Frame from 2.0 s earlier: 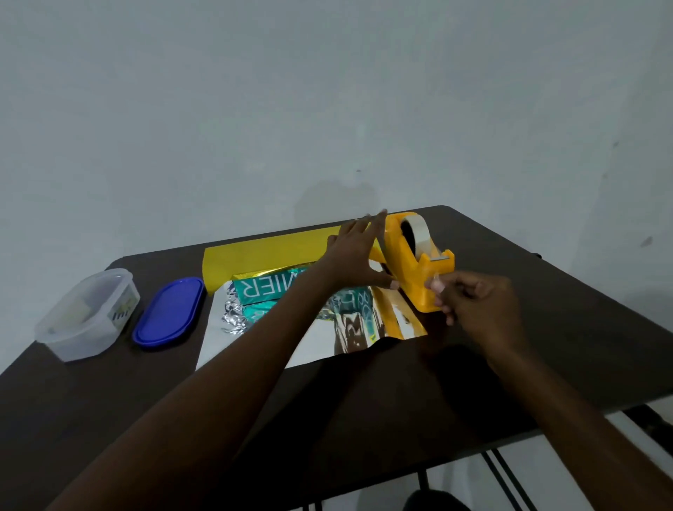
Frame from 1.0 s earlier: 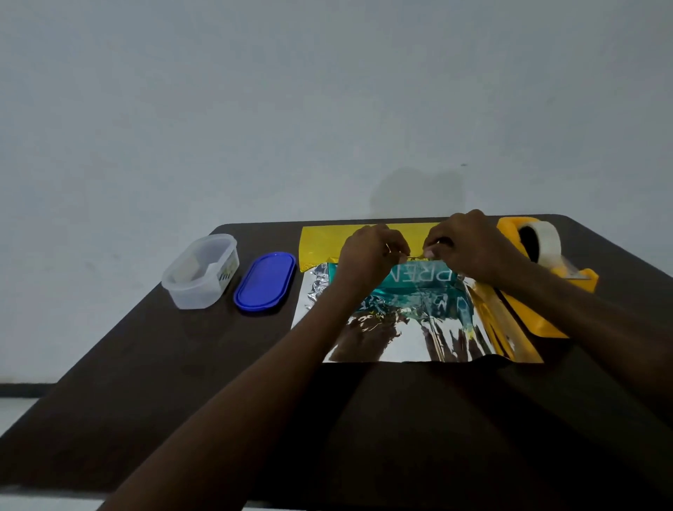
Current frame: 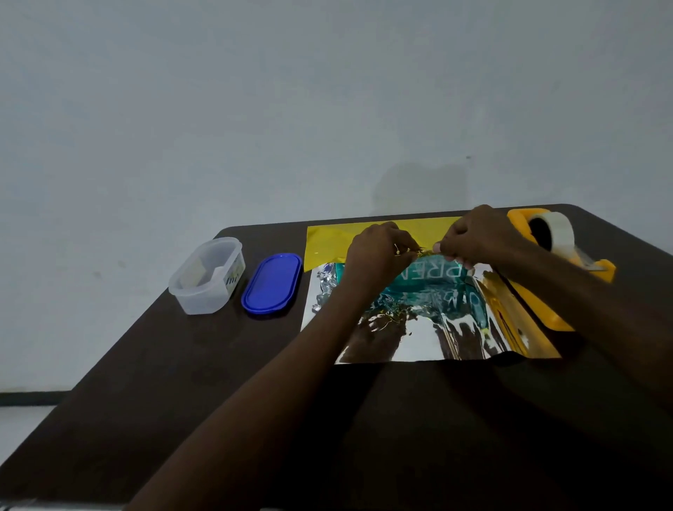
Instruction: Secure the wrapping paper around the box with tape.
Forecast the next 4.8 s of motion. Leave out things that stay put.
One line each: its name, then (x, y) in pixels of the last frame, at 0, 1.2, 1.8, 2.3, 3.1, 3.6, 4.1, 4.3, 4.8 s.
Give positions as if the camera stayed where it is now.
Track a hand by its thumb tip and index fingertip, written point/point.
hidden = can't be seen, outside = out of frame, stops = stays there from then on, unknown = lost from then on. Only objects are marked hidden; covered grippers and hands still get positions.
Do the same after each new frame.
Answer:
left hand: (415, 253)/(417, 249) (420, 256)/(415, 250) (425, 253)/(418, 250) (421, 252)/(416, 248) (417, 254)/(416, 249) (413, 255)/(415, 249) (411, 256)/(414, 246) (403, 260)/(404, 249) (428, 265)/(419, 234)
right hand: (433, 246)/(448, 255) (437, 243)/(443, 244) (425, 248)/(439, 244) (433, 256)/(449, 257) (489, 244)/(489, 232) (463, 254)/(463, 256) (453, 252)/(444, 248) (464, 256)/(457, 258) (496, 218)/(495, 215)

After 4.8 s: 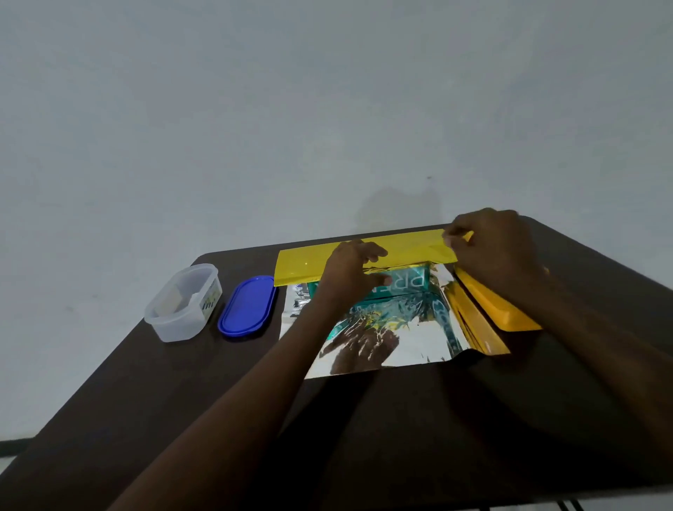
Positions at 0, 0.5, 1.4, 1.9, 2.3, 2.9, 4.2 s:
gold and silver foil wrapping paper: (394, 332) (355, 260) stops
clear tape strip: hidden hidden hidden hidden (540, 288) (539, 299) (340, 276)
left hand: (392, 279)/(384, 252) (521, 306)/(499, 219) (513, 309)/(498, 223) (509, 309)/(500, 224) (510, 310)/(499, 225) (493, 298)/(480, 220) (309, 277)/(314, 278)
right hand: (447, 234)/(446, 231) (521, 262)/(534, 270) (542, 288)/(546, 295) (543, 291)/(537, 306) (542, 294)/(533, 304) (539, 303)/(533, 314) (357, 271)/(369, 270)

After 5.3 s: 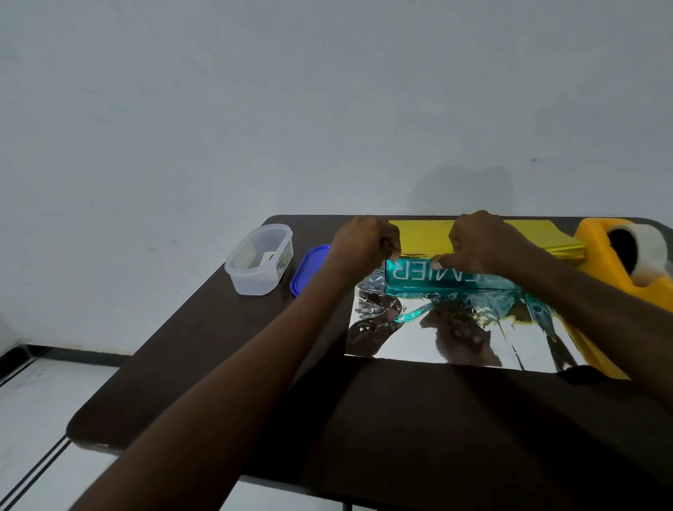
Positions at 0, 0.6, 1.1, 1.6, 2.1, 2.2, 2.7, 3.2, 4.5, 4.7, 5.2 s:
gold and silver foil wrapping paper: (452, 325) (453, 325) (454, 325) (456, 325) (453, 325) (453, 326) (469, 240) (458, 231) (471, 293) stops
teal Premier box: (436, 275) (436, 275) (436, 275) (436, 275) (436, 275) (436, 275) (449, 272) (443, 260) hidden hidden hidden
clear tape strip: (414, 258) (428, 258) (425, 257) hidden hidden hidden hidden hidden hidden hidden hidden
left hand: (390, 252)/(395, 253) (417, 254)/(391, 254) (408, 254)/(393, 254) (426, 253)/(434, 254) (402, 253)/(408, 253) (404, 253)/(410, 248) (459, 216)/(447, 217) (440, 221)/(427, 225) (417, 242)/(404, 257) (413, 246)/(397, 261) (409, 246)/(397, 237)
right hand: (429, 265)/(466, 257) (437, 263)/(448, 255) (444, 262)/(442, 256) (446, 262)/(444, 257) (466, 260)/(454, 254) (466, 259)/(456, 254) (478, 276)/(469, 273) (484, 272)/(472, 269) (466, 251)/(468, 271) (451, 247)/(468, 270) (452, 251)/(469, 269)

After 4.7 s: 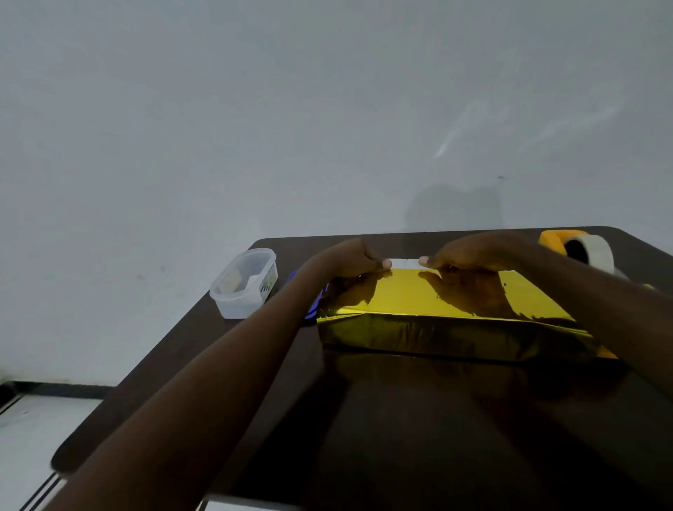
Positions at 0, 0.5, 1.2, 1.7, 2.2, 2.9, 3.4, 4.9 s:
gold and silver foil wrapping paper: (442, 308) (442, 307) (423, 301) (440, 297) (447, 301) (447, 293) (440, 290) (456, 284)
left hand: (387, 263)/(374, 278) (386, 263)/(375, 255) (384, 246)/(381, 235) (372, 259)/(374, 251) (444, 309)/(430, 260) (433, 300)/(426, 269) (423, 303)/(404, 268) (449, 294)/(437, 264)
right hand: (422, 263)/(440, 283) (423, 267)/(440, 283) (439, 238)/(445, 249) (472, 242)/(462, 232) (464, 308)/(468, 300) (465, 291)/(467, 264) (468, 300)/(458, 268) (616, 273)/(645, 271)

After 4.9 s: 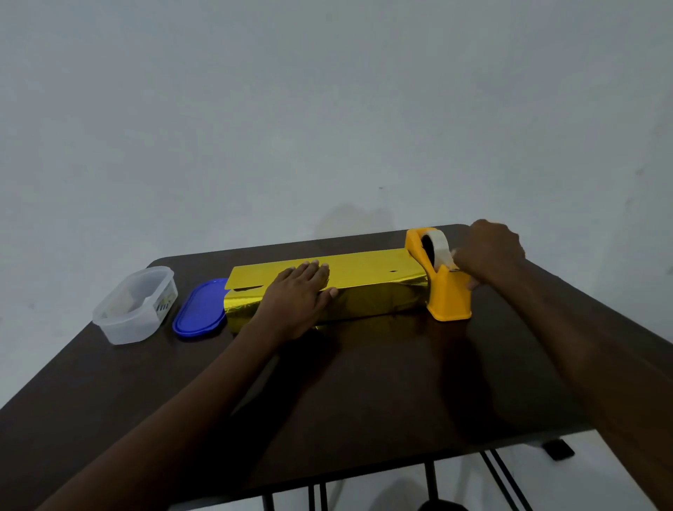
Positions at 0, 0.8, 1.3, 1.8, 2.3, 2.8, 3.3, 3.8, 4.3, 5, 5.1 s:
gold and silver foil wrapping paper: (342, 279) (339, 279) (342, 281) (341, 281) (343, 279) (336, 281) (333, 283) (331, 283) (335, 281) (328, 273) (327, 274)
clear tape strip: hidden hidden (462, 279) (462, 283) (432, 277) (341, 261) (339, 273) (339, 277) hidden hidden hidden
right hand: (447, 257)/(464, 253) (462, 266)/(468, 266) (465, 283)/(468, 285) (460, 287)/(462, 291) (429, 281)/(429, 292) (345, 263)/(345, 263) (345, 269)/(343, 273) (343, 275)/(345, 280) (352, 283)/(376, 276) (331, 279)/(328, 262) (334, 287)/(330, 270)

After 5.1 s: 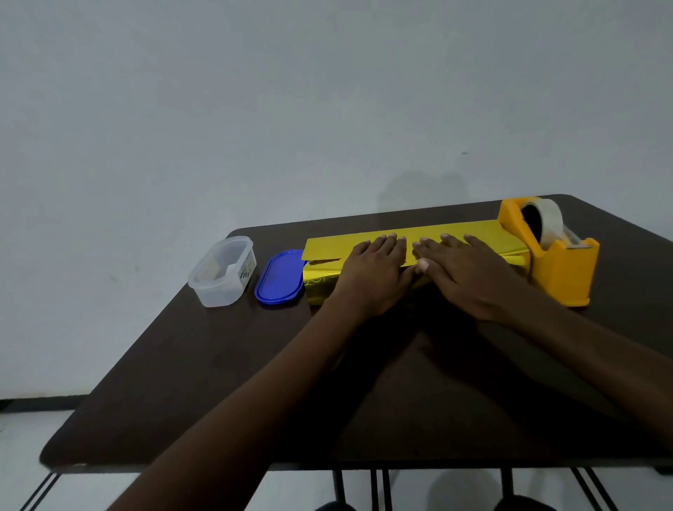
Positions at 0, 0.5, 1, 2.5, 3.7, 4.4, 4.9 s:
gold and silver foil wrapping paper: (410, 248) (423, 254) (395, 260) (395, 260) (424, 258) stops
clear tape strip: hidden hidden hidden (577, 277) (440, 241) (451, 252) hidden
left hand: (415, 263)/(402, 235) (425, 262)/(407, 229) (565, 277)/(541, 193) (547, 284)/(538, 195) (424, 270)/(413, 235) stops
right hand: (422, 261)/(413, 243) (545, 203)/(556, 213) (573, 245)/(570, 245) (579, 277)/(573, 289) (436, 240)/(456, 244) (449, 248)/(484, 237) (442, 269)/(435, 240)

